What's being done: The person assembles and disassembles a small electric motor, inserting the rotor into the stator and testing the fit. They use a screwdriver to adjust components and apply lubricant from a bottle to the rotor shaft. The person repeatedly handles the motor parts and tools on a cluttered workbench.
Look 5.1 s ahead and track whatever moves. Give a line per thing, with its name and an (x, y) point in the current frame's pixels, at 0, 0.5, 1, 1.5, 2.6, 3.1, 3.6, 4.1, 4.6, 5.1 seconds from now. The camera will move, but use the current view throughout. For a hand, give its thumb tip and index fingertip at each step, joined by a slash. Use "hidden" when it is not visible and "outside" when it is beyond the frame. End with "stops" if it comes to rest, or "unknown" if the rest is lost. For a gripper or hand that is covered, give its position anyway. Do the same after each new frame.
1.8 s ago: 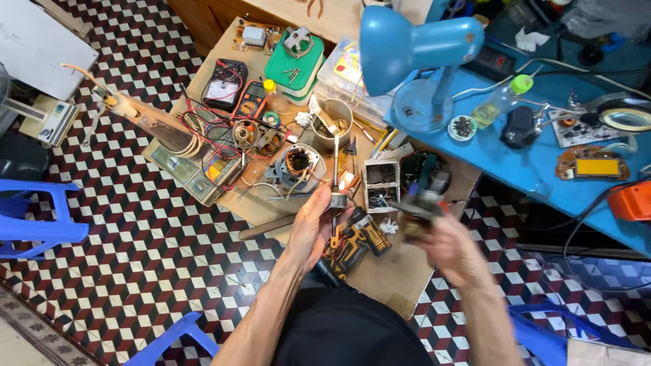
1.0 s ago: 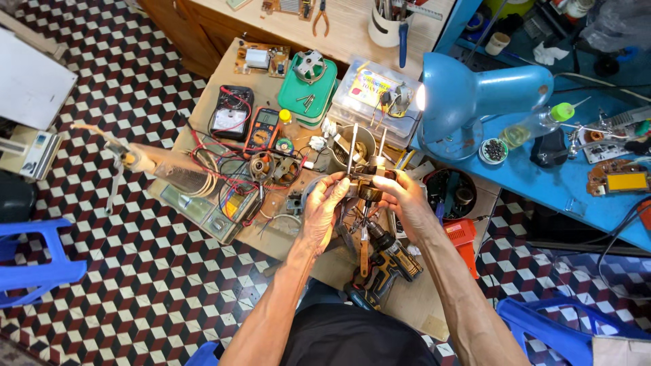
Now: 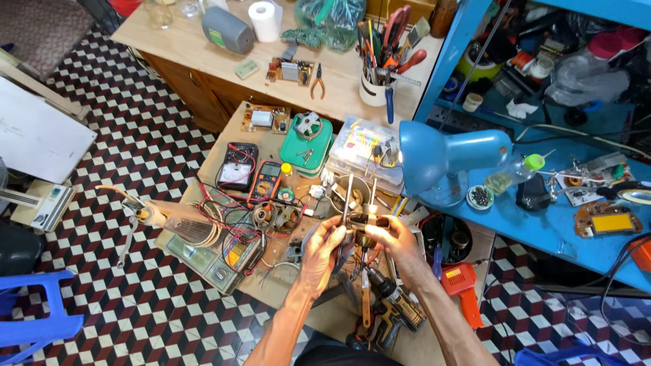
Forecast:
metal rotor with shaft: (345, 230) (338, 226) (337, 233) (336, 234) (334, 238) (337, 238) (347, 244) (391, 285) (402, 294) (402, 299)
old motor assembly with bracket: (370, 226) (364, 230) (361, 232) (359, 232) (357, 233) (358, 234) (376, 237) (610, 253) (614, 232) (574, 219)
left hand: (340, 230)/(342, 218) (336, 233)/(339, 221) (336, 233)/(337, 223) (333, 234)/(336, 226) (331, 235)/(332, 226) (333, 235)/(335, 227) (342, 242)/(345, 232) (383, 277)/(387, 269) (394, 287)/(395, 278) (389, 291)/(401, 290)
right hand: (371, 232)/(371, 222) (367, 231)/(365, 220) (367, 227)/(365, 221) (364, 230)/(363, 224) (362, 231)/(360, 225) (364, 230)/(362, 225) (379, 237)/(376, 228) (603, 252)/(622, 261) (592, 239)/(614, 238) (566, 240)/(605, 225)

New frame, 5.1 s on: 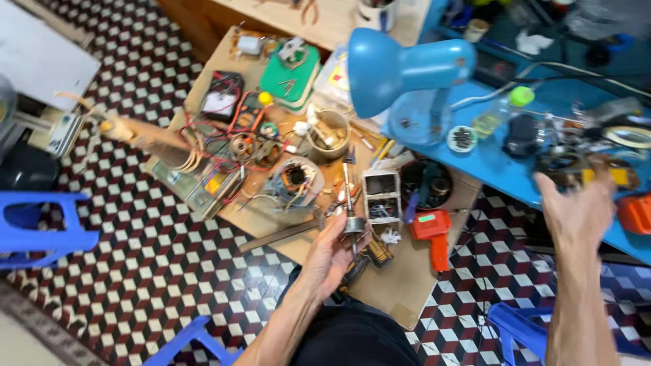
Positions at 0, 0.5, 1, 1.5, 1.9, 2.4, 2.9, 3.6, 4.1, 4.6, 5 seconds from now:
metal rotor with shaft: (353, 225) (333, 246) (320, 239) (311, 221) (311, 215) (314, 222) (320, 222) (272, 182) (329, 152) (332, 130) (330, 130)
wooden-handled hammer: (283, 234) (283, 234) (287, 227) (298, 232) (299, 233) (303, 233) (306, 233) (294, 217) (281, 199) stops
left hand: (340, 216)/(355, 217) (315, 229)/(336, 235) (270, 247)/(275, 237) (270, 244)/(279, 226) (271, 242)/(281, 225) (273, 242)/(282, 225) (270, 241)/(280, 224) (243, 179)/(248, 166) (304, 153)/(307, 139) (311, 136)/(311, 133) (308, 136)/(306, 134)
right hand: (543, 180)/(591, 166) (314, 247)/(346, 229) (306, 229)/(330, 227) (301, 214)/(319, 210) (302, 211)/(319, 207) (306, 215)/(317, 215) (309, 212)/(330, 212) (286, 185)/(291, 174) (344, 155)/(340, 145) (352, 140)/(342, 126) (348, 140)/(349, 131)

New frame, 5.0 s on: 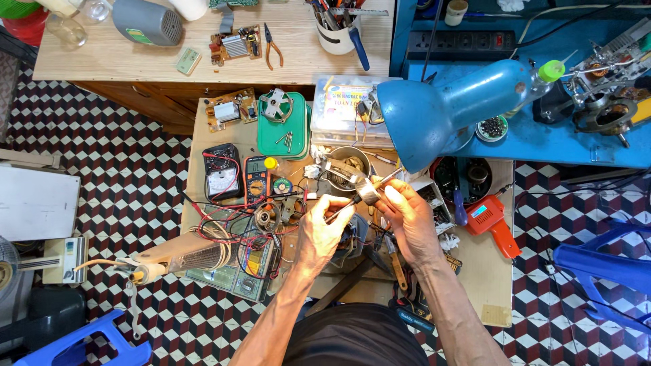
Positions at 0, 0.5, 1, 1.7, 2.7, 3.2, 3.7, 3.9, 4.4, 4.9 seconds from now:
metal rotor with shaft: (368, 191) (373, 199) (374, 217) (352, 222) (350, 262) (371, 258) (370, 258) (366, 243) (365, 245) (359, 228)
crumpled white tissue: (449, 242) (449, 242) (449, 242) (449, 242) (453, 247) (395, 237) (382, 233) (387, 221) (379, 221) (382, 217)
left hand: (350, 210)/(346, 206) (357, 217)/(356, 207) (356, 211)/(367, 229) (364, 238)/(346, 213) (353, 272)/(345, 254) (370, 264)/(372, 254) (347, 249)/(359, 272) (367, 255)/(366, 243) (351, 242)/(368, 253) (369, 244)/(347, 217)
right hand: (393, 193)/(386, 182) (391, 193)/(381, 181) (385, 209)/(369, 200) (382, 219)/(371, 209) (447, 245)/(454, 238) (405, 242)/(402, 227) (394, 242)/(384, 230) (398, 231)/(391, 223) (396, 232)/(388, 223) (388, 219)/(382, 212)

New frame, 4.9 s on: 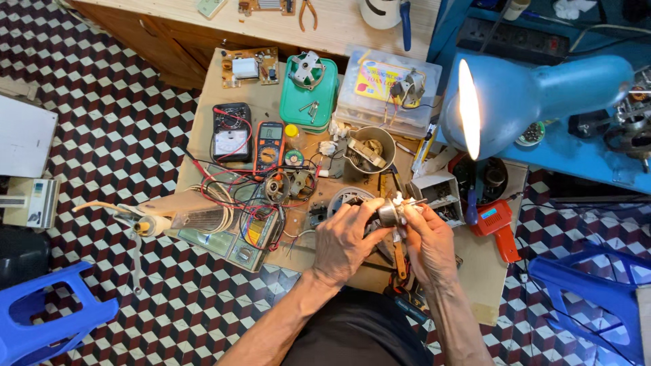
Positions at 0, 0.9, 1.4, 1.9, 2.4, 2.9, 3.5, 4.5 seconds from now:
metal rotor with shaft: (387, 215) (371, 207) (386, 197) (392, 200) (389, 198) (378, 211) (383, 223) (327, 257)
crumpled white tissue: (405, 207) (422, 204) (406, 194) (409, 201) (409, 215) (405, 186) (394, 210) (414, 238)
left hand: (393, 231)/(377, 202) (383, 221)/(364, 195) (385, 214)/(383, 181) (387, 218)/(394, 183) (393, 205)/(379, 188) (378, 216)/(383, 202) (375, 221)/(390, 227) (325, 261)/(324, 255)
right hand: (409, 210)/(403, 203) (430, 207)/(432, 201) (416, 192)/(405, 189) (410, 201)/(406, 204) (404, 212)/(403, 208) (423, 189)/(413, 183) (402, 211)/(384, 201) (324, 280)/(337, 243)

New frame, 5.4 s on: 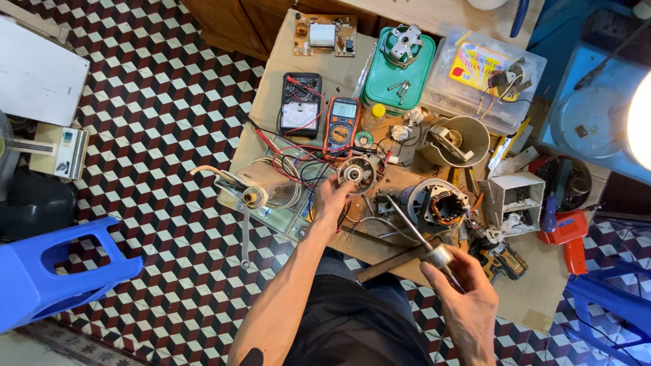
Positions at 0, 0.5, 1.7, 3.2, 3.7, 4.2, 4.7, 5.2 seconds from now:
metal rotor with shaft: (438, 256) (425, 238) (433, 244) (445, 239) (439, 228) (435, 224) (430, 220) (437, 206)
round metal motor end cap: (356, 174) (374, 186) (381, 191) (402, 197) (401, 196) (412, 202) (408, 201) (410, 179)
left hand: (352, 184)/(344, 177) (369, 201)/(356, 185) (376, 206)/(364, 184) (400, 223)/(389, 181) (386, 206)/(390, 181) (403, 222)/(404, 191) (407, 223)/(404, 191) (408, 203)/(402, 166)
right hand: (428, 268)/(444, 250) (414, 253)/(435, 229) (425, 263)/(453, 233) (438, 257)/(460, 228) (432, 246)/(455, 218) (437, 236)/(440, 219) (427, 237)/(438, 212) (504, 239)/(499, 215)

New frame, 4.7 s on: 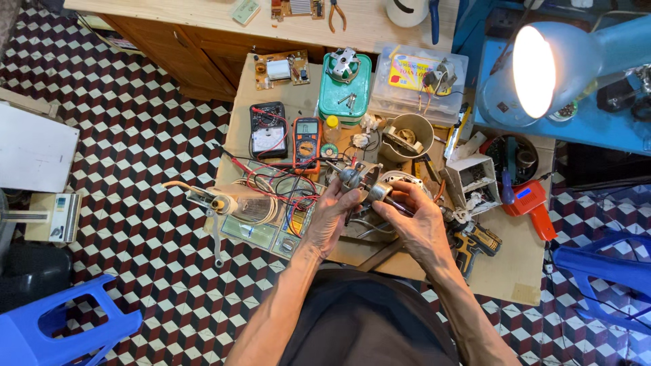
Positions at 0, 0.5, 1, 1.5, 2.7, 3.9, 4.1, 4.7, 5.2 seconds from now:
metal rotor with shaft: (379, 192) (386, 181) (404, 164) (406, 149) (380, 155) (383, 160) stops
round metal motor end cap: (358, 180) (362, 165) (385, 151) (386, 139) (365, 148) (367, 154) stops
oil bottle with green cap: hidden (619, 61) (619, 61) (639, 82) (384, 200) (393, 194) stops
left hand: (355, 195)/(356, 175) (360, 184)/(353, 156) (380, 163)/(376, 138) (382, 149)/(379, 135) (354, 162)/(362, 152) (352, 166)/(370, 160) stops
right hand: (378, 207)/(387, 185) (442, 194)/(438, 178) (580, 88)/(618, 85) (612, 79)/(626, 73) (375, 218)/(392, 219) (382, 213)/(408, 222) stops

